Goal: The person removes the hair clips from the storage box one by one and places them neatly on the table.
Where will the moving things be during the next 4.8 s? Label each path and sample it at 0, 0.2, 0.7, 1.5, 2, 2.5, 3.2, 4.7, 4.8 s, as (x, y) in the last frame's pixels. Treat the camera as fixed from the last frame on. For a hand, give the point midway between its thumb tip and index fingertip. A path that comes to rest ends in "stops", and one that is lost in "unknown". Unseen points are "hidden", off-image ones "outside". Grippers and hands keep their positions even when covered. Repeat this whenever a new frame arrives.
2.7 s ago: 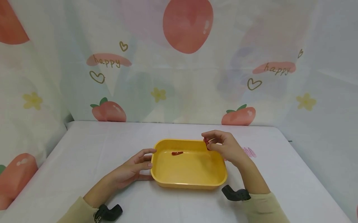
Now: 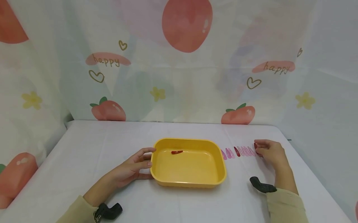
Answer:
red hair clip: (177, 152) (177, 152) (177, 152) (177, 152) (175, 153) hidden hidden (228, 144) (231, 143)
right hand: (261, 146) (261, 148) (248, 138) (194, 148) (181, 161) (185, 167) (184, 162) (233, 139) (235, 139)

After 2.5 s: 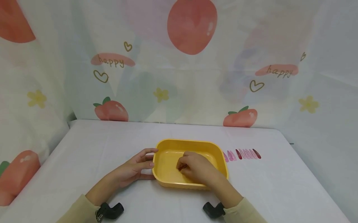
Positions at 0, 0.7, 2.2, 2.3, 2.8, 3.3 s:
red hair clip: hidden hidden (230, 146) (233, 145) (246, 142) (259, 144)
right hand: (187, 169) (186, 163) (235, 141) (237, 141) (251, 138) (262, 141)

